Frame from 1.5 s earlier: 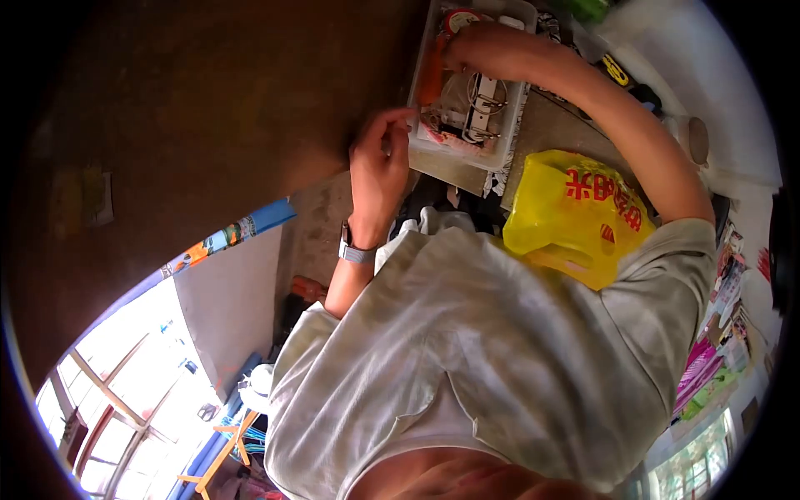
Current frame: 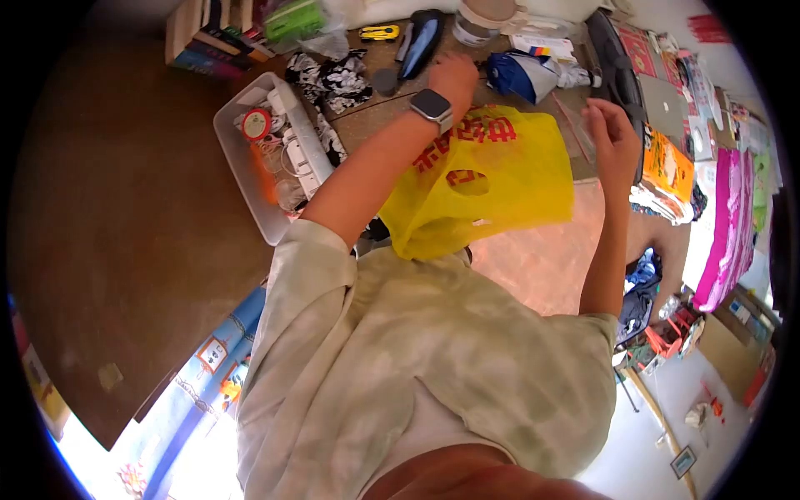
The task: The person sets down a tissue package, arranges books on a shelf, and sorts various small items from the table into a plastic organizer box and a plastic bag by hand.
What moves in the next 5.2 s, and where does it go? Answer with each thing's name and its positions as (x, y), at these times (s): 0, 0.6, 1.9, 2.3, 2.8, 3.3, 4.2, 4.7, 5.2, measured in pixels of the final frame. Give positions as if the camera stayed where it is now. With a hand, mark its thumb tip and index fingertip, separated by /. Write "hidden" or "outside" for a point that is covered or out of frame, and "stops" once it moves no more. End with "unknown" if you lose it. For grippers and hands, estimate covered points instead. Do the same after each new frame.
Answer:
slim black stick-shaped item: hidden hidden (430, 137) (360, 251) (336, 242) (311, 229) (244, 172) (261, 168) (254, 171)
left hand: (453, 80)/(456, 65) (461, 96)/(459, 70) (440, 150)/(449, 167) (358, 232)/(377, 237) (304, 248)/(328, 230) (297, 251)/(305, 226) (261, 242)/(251, 224) (272, 242)/(267, 217) (251, 206)/(255, 189)
right hand: (594, 110)/(591, 102) (564, 108)/(558, 99) (416, 85)/(396, 89) (352, 196)/(345, 191) (320, 185)/(322, 193) (292, 194)/(293, 188) (227, 172)/(234, 170) (251, 174)/(253, 166) (262, 179)/(232, 167)

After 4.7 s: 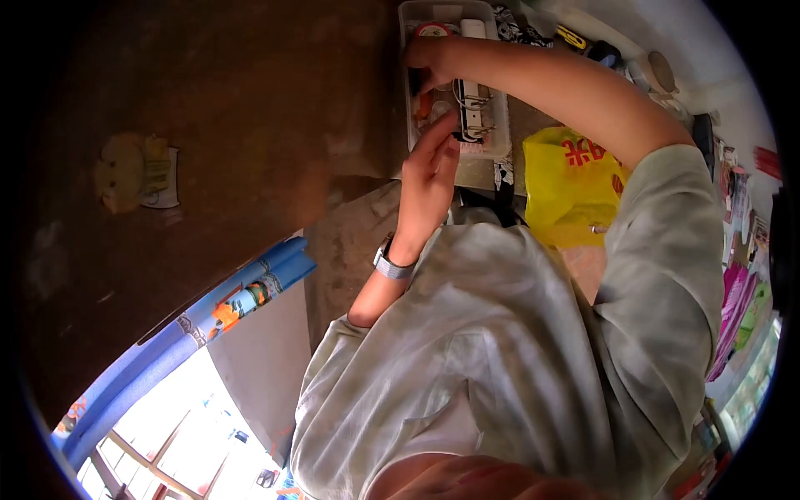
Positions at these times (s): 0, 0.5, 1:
left hand: (453, 148)/(456, 121) (434, 101)/(440, 89) (437, 102)/(439, 88)
right hand: (403, 79)/(405, 73) (420, 89)/(387, 60) (409, 78)/(392, 45)

